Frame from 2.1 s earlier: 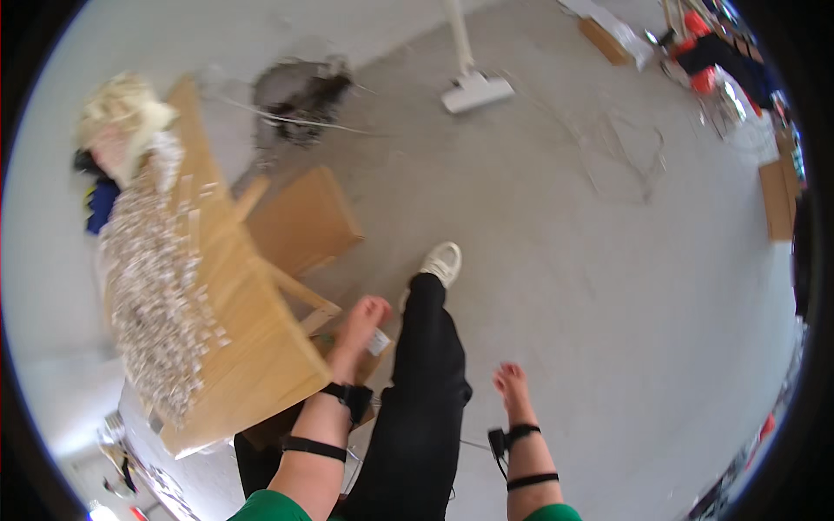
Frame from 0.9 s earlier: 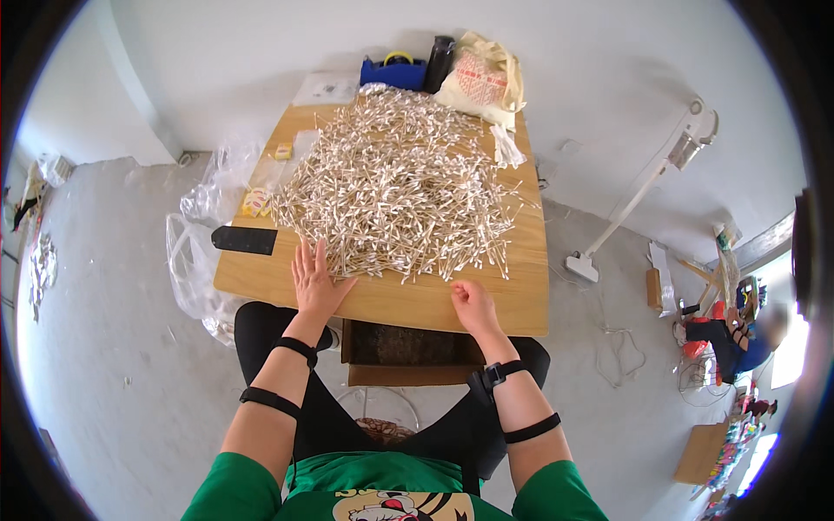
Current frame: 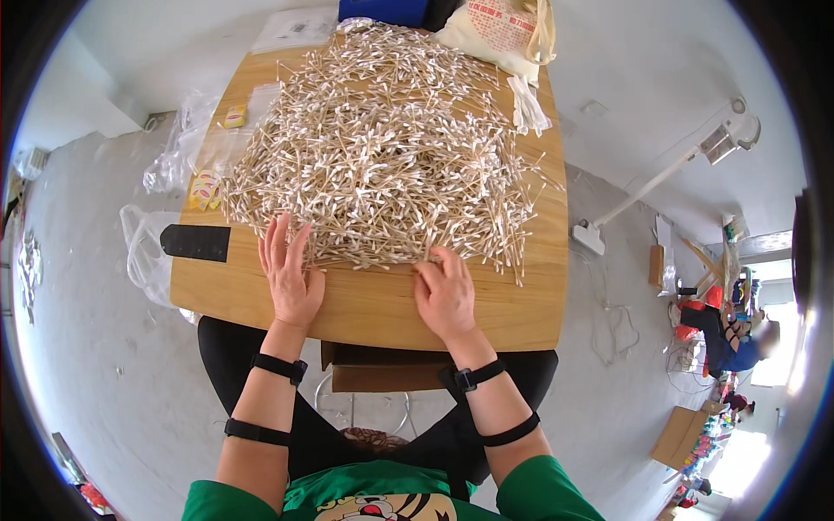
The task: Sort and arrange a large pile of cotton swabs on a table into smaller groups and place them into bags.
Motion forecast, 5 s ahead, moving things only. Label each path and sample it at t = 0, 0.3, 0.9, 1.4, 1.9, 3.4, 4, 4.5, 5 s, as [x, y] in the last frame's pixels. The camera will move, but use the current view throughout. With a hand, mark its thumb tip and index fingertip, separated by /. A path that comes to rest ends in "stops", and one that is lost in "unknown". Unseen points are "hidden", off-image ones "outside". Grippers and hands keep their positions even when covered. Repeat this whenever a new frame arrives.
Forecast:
wooden cotton swab: hidden hidden hidden hidden hidden [444, 258] [449, 267] [412, 298] [414, 302]
left hand: [309, 267]/[307, 224] [348, 274]/[357, 245] [381, 294]/[385, 283] [376, 287]/[378, 281] [350, 270]/[355, 258] [377, 291]/[385, 273] [333, 281]/[332, 263] [397, 286]/[402, 279] [383, 287]/[384, 292]
right hand: [422, 277]/[420, 267] [470, 272]/[465, 265] [529, 268]/[537, 251] [472, 270]/[475, 253] [437, 281]/[435, 272] [452, 258]/[450, 252] [454, 272]/[444, 263] [434, 304]/[424, 296] [438, 307]/[432, 301]

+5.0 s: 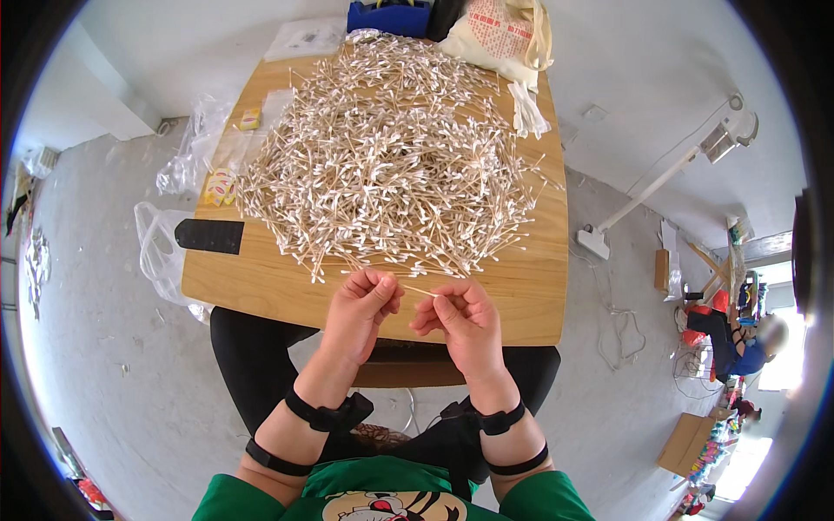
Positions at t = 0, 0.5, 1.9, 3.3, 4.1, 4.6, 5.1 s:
wooden cotton swab: [417, 290] [423, 334] hidden hidden hidden hidden hidden
left hand: [387, 277]/[388, 281] [348, 278]/[357, 283] [331, 251]/[327, 234] [342, 240]/[331, 214] [403, 247]/[398, 216] [343, 177]/[341, 179] [351, 171]/[350, 171]
right hand: [440, 295]/[434, 289] [440, 325]/[439, 325] [414, 223]/[417, 221] [416, 338]/[416, 331] [451, 249]/[451, 241] [478, 261]/[479, 262] [476, 260]/[477, 262]

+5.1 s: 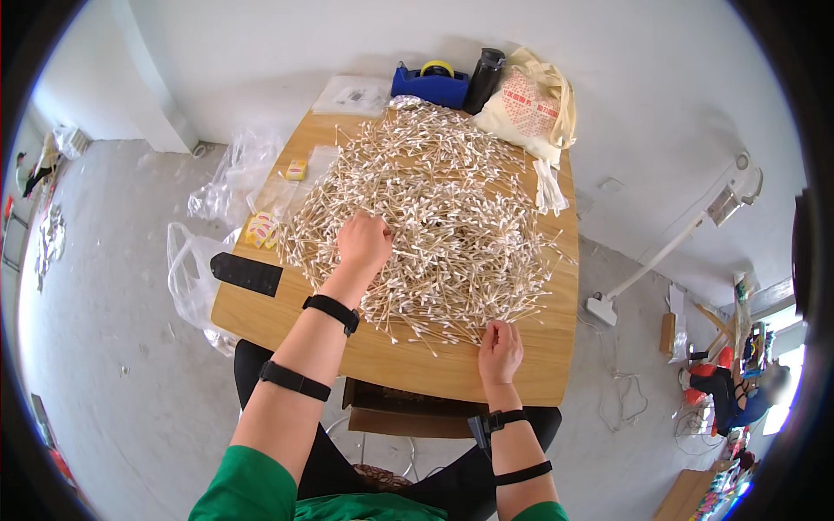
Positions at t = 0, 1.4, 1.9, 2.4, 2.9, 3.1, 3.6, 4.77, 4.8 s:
left hand: [386, 234]/[384, 234] [356, 283]/[351, 261] [316, 239]/[295, 223] [359, 242]/[348, 219] [441, 240]/[454, 222] [475, 269]/[483, 258] [461, 327]/[471, 317] [431, 293]/[442, 285] [434, 284]/[445, 274]
right hand: [492, 325]/[493, 327] [514, 317]/[515, 316] [512, 319]/[512, 319] [510, 318]/[510, 318] stops

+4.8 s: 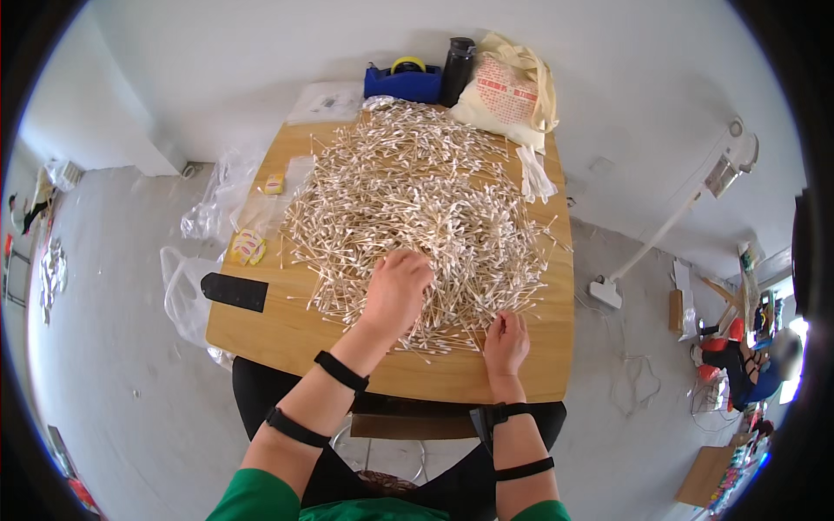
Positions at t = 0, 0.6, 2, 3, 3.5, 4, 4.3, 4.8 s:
wooden cotton swab: hidden hidden hidden hidden [413, 240] [389, 245] [425, 397] hidden
left hand: [421, 287]/[433, 275] [424, 263]/[433, 224] [401, 163]/[389, 143] [426, 259]/[421, 254] [418, 253]/[413, 250] [383, 232]/[389, 232] [436, 388]/[432, 387] [408, 392]/[412, 385]
right hand: [500, 317]/[500, 316] [554, 260]/[561, 247] [503, 313]/[515, 299] [517, 300]/[518, 301] stops

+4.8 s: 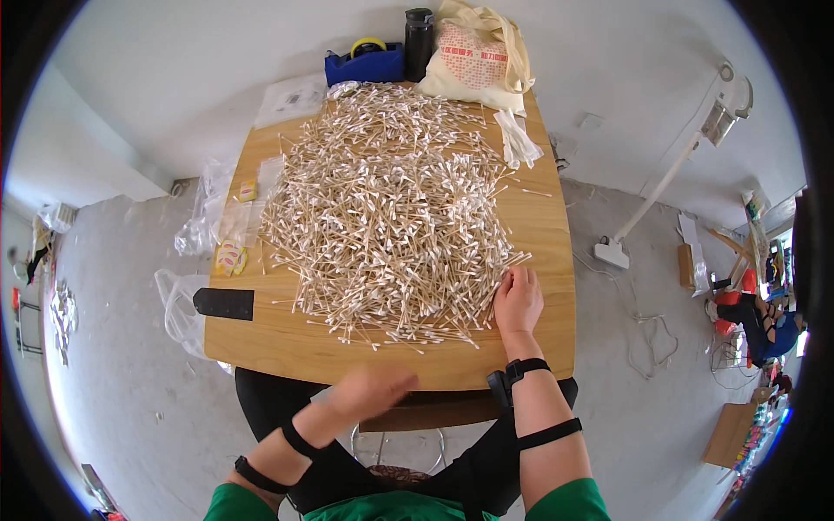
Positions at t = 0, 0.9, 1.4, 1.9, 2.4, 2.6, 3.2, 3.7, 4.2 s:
left hand: [404, 384]/[408, 377] [410, 246]/[405, 243] [392, 170]/[390, 169] [349, 219]/[351, 221] [413, 409]/[417, 402] [395, 356]/[412, 333] [395, 265]/[411, 249] [343, 207]/[338, 178] [294, 212]/[279, 187]

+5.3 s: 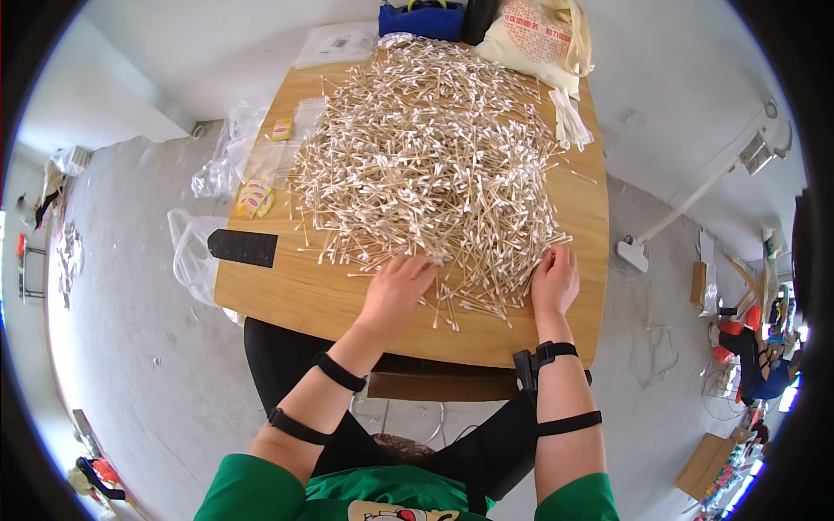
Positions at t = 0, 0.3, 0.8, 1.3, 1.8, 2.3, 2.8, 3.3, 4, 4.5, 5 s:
wooden cotton swab: hidden hidden hidden [370, 211] [419, 390] hidden hidden hidden hidden hidden hidden
wooden cotton swab: hidden hidden hidden hidden hidden hidden [309, 236] [430, 375] hidden hidden hidden
left hand: [419, 286]/[431, 268] [442, 302]/[455, 290] [392, 242]/[387, 237] [375, 209]/[372, 212] [420, 384]/[412, 385] [346, 250]/[341, 243] [312, 262]/[311, 259] [411, 373]/[411, 370] [373, 249]/[372, 245] [430, 286]/[421, 286] [383, 254]/[378, 255]

